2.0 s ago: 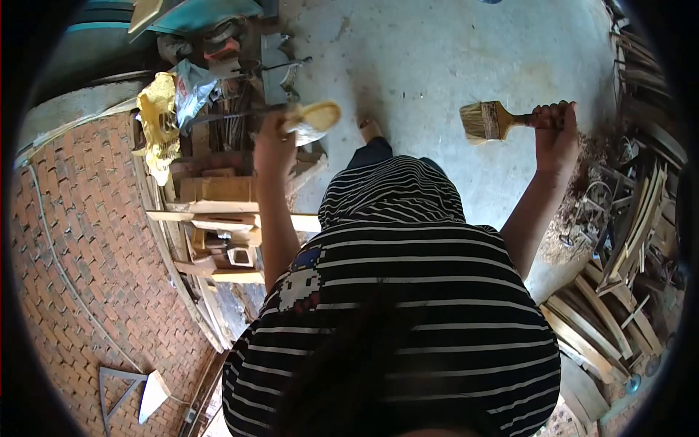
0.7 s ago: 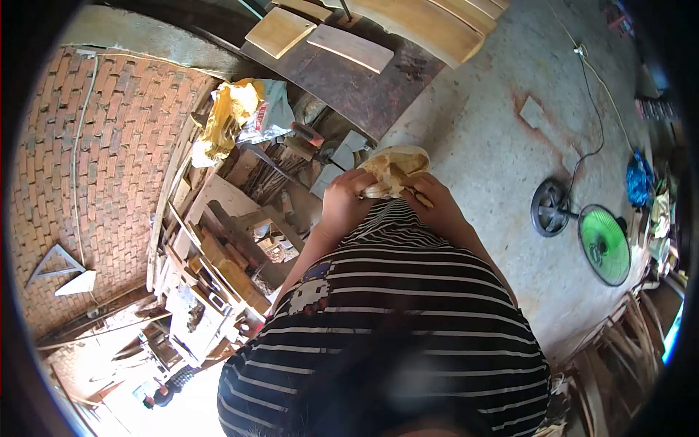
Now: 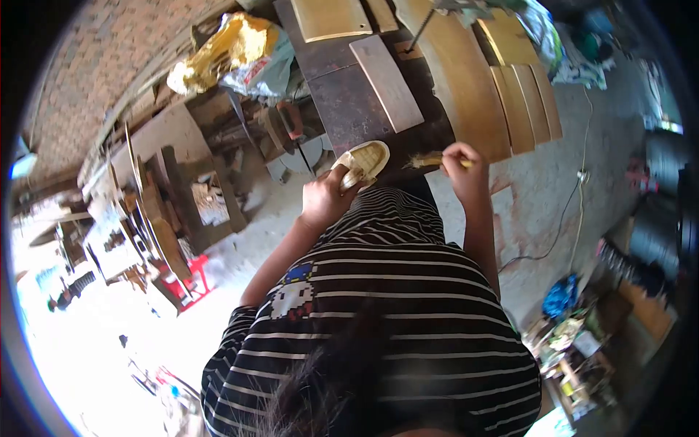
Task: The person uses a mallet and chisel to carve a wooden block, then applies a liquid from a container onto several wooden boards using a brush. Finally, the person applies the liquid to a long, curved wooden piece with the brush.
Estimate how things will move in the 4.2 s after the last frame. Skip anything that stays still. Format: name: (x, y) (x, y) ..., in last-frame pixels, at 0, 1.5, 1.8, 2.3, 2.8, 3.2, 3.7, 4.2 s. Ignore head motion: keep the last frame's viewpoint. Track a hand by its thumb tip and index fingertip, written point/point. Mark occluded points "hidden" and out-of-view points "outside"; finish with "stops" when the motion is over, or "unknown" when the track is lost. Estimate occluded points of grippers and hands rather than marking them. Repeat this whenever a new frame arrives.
yellow-handled paintbrush: (435, 160) (340, 79) (340, 98) (322, 83) (439, 154) (448, 137) (423, 162) (425, 117)
cut-open white plastic jug: (362, 165) (282, 197) (284, 235) (281, 233) (287, 212) (319, 184) (369, 170) (378, 161)
left hand: (360, 183)/(346, 170) (291, 212)/(278, 213) (292, 245)/(280, 245) (289, 244)/(278, 241) (292, 225)/(280, 217) (319, 205)/(307, 196) (363, 192)/(361, 179) (372, 182)/(371, 169)
right hand: (447, 156)/(447, 153) (337, 65)/(336, 68) (343, 90)/(347, 97) (332, 82)/(331, 87) (450, 139)/(451, 145) (455, 138)/(457, 145) (454, 151)/(450, 150) (449, 82)/(437, 102)

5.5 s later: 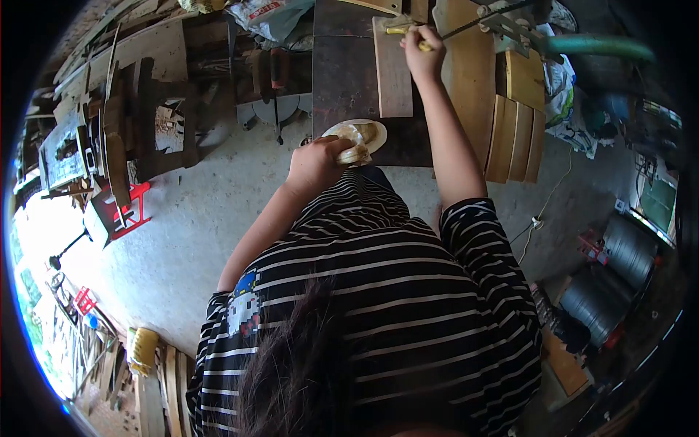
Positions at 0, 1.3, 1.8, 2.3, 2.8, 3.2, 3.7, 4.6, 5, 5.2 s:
yellow-handled paintbrush: (404, 32) (362, 107) (364, 96) outside outside outside outside outside (386, 40) (395, 56)
cut-open white plastic jug: (355, 141) (345, 106) (341, 109) (344, 101) (344, 102) (345, 102) (346, 104) (352, 104) (350, 96) (350, 102)
left hand: (352, 163)/(349, 146) (339, 119)/(332, 102) (335, 117)/(330, 104) (331, 116)/(336, 100) (327, 113)/(332, 93) (327, 113)/(330, 92) (330, 117)/(335, 95) (344, 121)/(345, 96) (326, 78)/(321, 76) (329, 12)/(318, 12)
right hand: (411, 31)/(411, 40) (357, 95)/(356, 105) (359, 78)/(362, 93) outside/(400, 2) outside outside outside outside (387, 18)/(395, 29) (398, 38)/(401, 42)

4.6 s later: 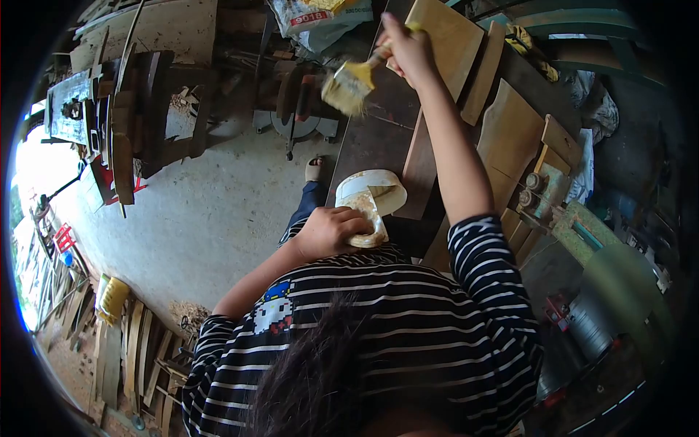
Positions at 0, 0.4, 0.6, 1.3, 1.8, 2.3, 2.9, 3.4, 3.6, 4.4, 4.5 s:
yellow-handled paintbrush: (366, 70) (424, 186) (426, 194) (422, 154) (419, 155) (439, 193) (445, 202) (405, 78) (458, 27) (427, 9) outside
wooden cutting board with corner hole: (448, 46) (448, 46) (448, 46) (438, 46) (437, 34) (433, 49) (424, 46) (419, 53) stops
left hand: (357, 247)/(365, 226) (352, 213)/(348, 205) (379, 96)/(366, 87) (411, 55)/(381, 40) (423, 55)/(416, 39) (456, 94)/(463, 63) (414, 83)/(402, 61) (354, 105)/(339, 97) (356, 104)/(347, 102) (368, 106)/(353, 109) (368, 106)/(353, 110)
right hand: (391, 16)/(390, 42) (437, 159)/(439, 171) (437, 176)/(438, 177) (425, 99)/(434, 100) (415, 107)/(419, 106) (451, 170)/(445, 172) (459, 187)/(454, 190) (431, 52)/(424, 64) (459, 19)/(455, 32) outside outside

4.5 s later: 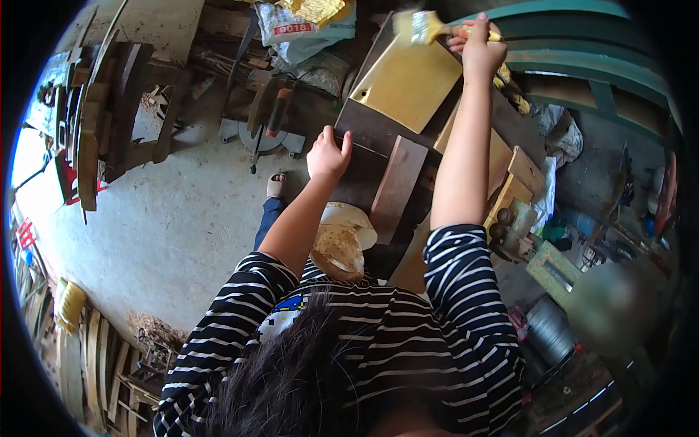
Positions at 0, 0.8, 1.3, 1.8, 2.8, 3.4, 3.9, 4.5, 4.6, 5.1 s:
yellow-handled paintbrush: (439, 28) (466, 133) (459, 143) (407, 243) (349, 276) (386, 305) (398, 340) (419, 344) (428, 339) (515, 294)
cut-open white plastic jug: (342, 239) (342, 239) (342, 239) (342, 239) (335, 251) (368, 317) (377, 337) (397, 348) (405, 346) (449, 323)
left hand: (349, 132)/(332, 134) (352, 135)/(332, 134) (353, 135)/(331, 135) (354, 135)/(331, 133) (323, 285)/(331, 274) (374, 339)/(379, 329) (385, 357)/(385, 355) (401, 363)/(405, 360) (409, 360)/(412, 358) (454, 334)/(453, 335)
right hand: (478, 16)/(463, 24) (511, 120)/(499, 126) (490, 142)/(476, 151) (440, 228)/(428, 242) (372, 272)/(356, 271) (399, 291)/(385, 302) (404, 342)/(394, 334) (413, 348)/(410, 345) (423, 342)/(419, 341) (530, 289)/(519, 289)

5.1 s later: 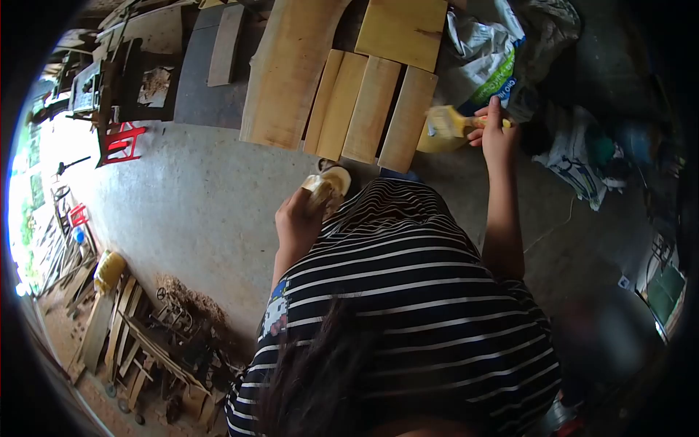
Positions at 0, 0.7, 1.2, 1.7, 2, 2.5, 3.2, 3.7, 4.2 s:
yellow-handled paintbrush: (463, 122) (444, 114) (409, 148) (377, 182) (390, 79) (340, 104) (345, 76) (346, 181) (355, 183)
cut-open white plastic jug: (327, 189) (336, 181) (346, 196) (331, 219) (334, 227) (325, 229) (329, 216) (322, 212) (343, 201)
left hand: (320, 199)/(311, 196) (343, 193)/(330, 188) (353, 207)/(341, 202) (341, 229)/(329, 226) (343, 235)/(331, 232) (339, 240)/(326, 236) (344, 230)/(332, 229) (319, 220)/(315, 226) (349, 221)/(338, 219)
right hand: (488, 99)/(473, 117) (458, 88)/(450, 105) (415, 123)/(417, 133) (379, 154)/(382, 162) (392, 67)/(391, 77) (343, 72)/(350, 92) (338, 75)/(341, 76) (358, 135)/(362, 154) (356, 171)/(363, 182)

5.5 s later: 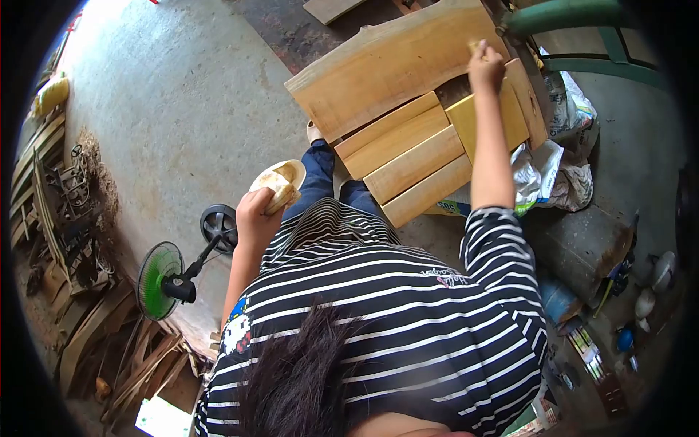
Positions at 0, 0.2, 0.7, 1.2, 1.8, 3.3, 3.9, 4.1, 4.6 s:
yellow-handled paintbrush: (476, 49) (409, 72) (337, 124) (367, 65) (310, 79) (366, 45) (342, 26) (337, 15) (363, 84)
cut-open white plastic jug: (278, 185) (286, 182) (273, 182) (273, 183) (271, 169) (271, 161) (276, 160) (280, 156) (290, 162)
left hand: (283, 203)/(272, 200) (290, 201)/(282, 196) (283, 199)/(275, 193) (285, 202)/(279, 194) (285, 188)/(281, 178) (278, 181)/(276, 170) (285, 174)/(283, 166) (289, 171)/(286, 163) (296, 178)/(289, 170)
right hand: (479, 43)/(476, 51) (449, 51)/(434, 65) (372, 81)/(363, 103) (349, 72)/(354, 82) (319, 51)/(320, 67) (353, 54)/(357, 61) (349, 12)/(351, 27) outside/(340, 13) (401, 75)/(390, 84)

